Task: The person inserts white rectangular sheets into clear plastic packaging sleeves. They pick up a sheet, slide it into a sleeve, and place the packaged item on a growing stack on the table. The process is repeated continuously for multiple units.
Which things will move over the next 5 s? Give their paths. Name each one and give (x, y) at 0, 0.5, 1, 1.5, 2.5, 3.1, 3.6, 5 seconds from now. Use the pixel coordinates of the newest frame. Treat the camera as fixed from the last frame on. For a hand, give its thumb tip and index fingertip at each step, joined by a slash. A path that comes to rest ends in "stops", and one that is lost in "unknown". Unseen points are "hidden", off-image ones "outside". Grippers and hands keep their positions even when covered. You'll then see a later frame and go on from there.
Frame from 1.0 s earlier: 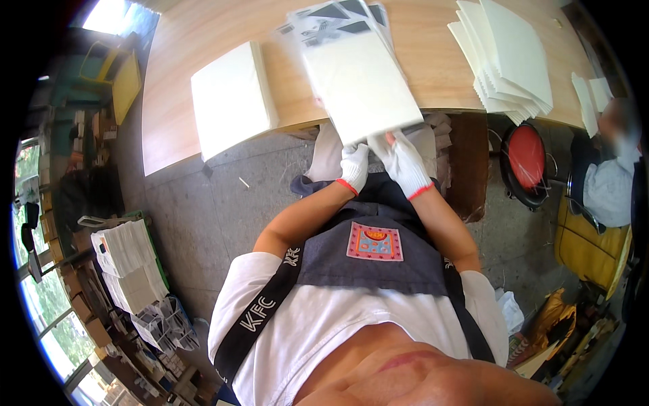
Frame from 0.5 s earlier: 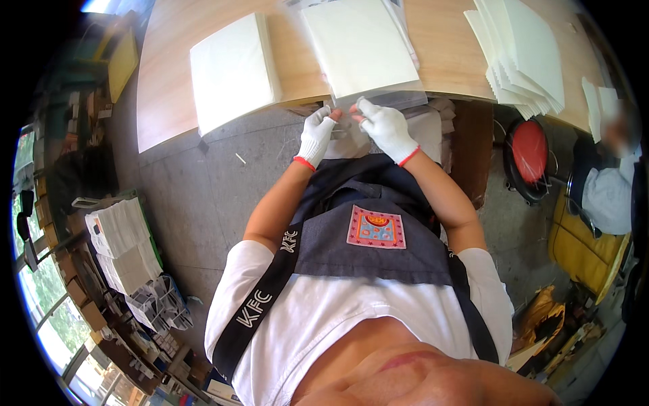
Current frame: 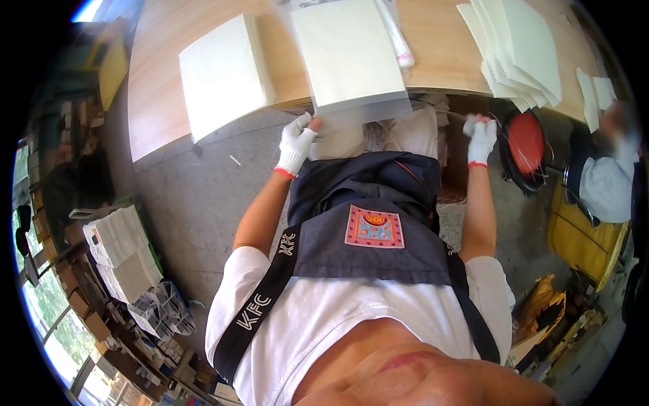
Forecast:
white rectangular sheet: (348, 51) (341, 54) (317, 65) (221, 77) stops
clear plastic sleeve: (349, 57) (341, 54) (317, 65) (221, 77) stops
white rectangular sheet: (531, 45) (531, 45) (531, 45) (531, 45) (532, 60) (399, 92) (398, 82) (341, 43)
clear plastic sleeve: hidden hidden (337, 22) (337, 22) (341, 20) (339, 15) (341, 20) (342, 48)
left hand: (314, 124)/(313, 123) (315, 110)/(308, 115) (281, 110)/(283, 108) (196, 130)/(183, 124) (322, 59)/(330, 49) (312, 54)/(319, 48) (316, 62)/(328, 53) (327, 112)/(330, 116)
right hand: (465, 120)/(465, 121) (390, 100)/(396, 97) (378, 95)/(374, 93) (287, 96)/(288, 101) (532, 102)/(530, 96) (434, 118)/(428, 111) (425, 118)/(422, 109) (339, 117)/(341, 110)

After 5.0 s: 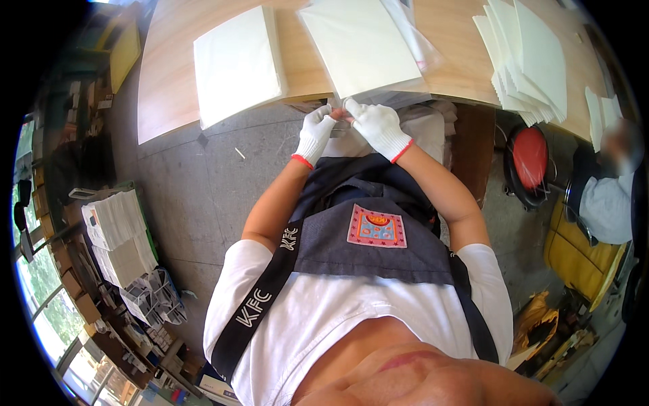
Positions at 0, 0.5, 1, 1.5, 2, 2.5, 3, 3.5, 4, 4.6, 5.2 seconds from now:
white rectangular sheet: (360, 43) (357, 54) (350, 59) (321, 56) (233, 63) stops
clear plastic sleeve: (361, 48) (359, 60) (351, 59) (321, 56) (233, 63) stops
white rectangular sheet: (542, 56) (542, 56) (542, 56) (542, 56) (542, 56) (546, 68) (535, 79) (426, 123) (409, 94) (405, 100) (369, 43)
clear plastic sleeve: hidden hidden hidden (362, 28) (362, 28) (375, 28) (370, 29) (369, 24) (371, 9) (367, 23) (368, 46)
left hand: (339, 109)/(342, 114) (318, 121)/(318, 111) (319, 108)/(313, 113) (279, 102)/(278, 94) (205, 117)/(188, 107) (361, 91)/(362, 67) (347, 60)/(355, 49) (329, 65)/(336, 55) (333, 60)/(348, 54) (356, 70)/(381, 69) (368, 109)/(374, 109)
right hand: (351, 116)/(353, 110) (463, 154)/(467, 153) (401, 98)/(407, 98) (383, 100)/(380, 105) (307, 82)/(305, 91) (536, 87)/(530, 80) (530, 106)/(523, 102) (481, 139)/(470, 125) (443, 133)/(439, 121) (435, 140)/(432, 129) (392, 100)/(380, 95)

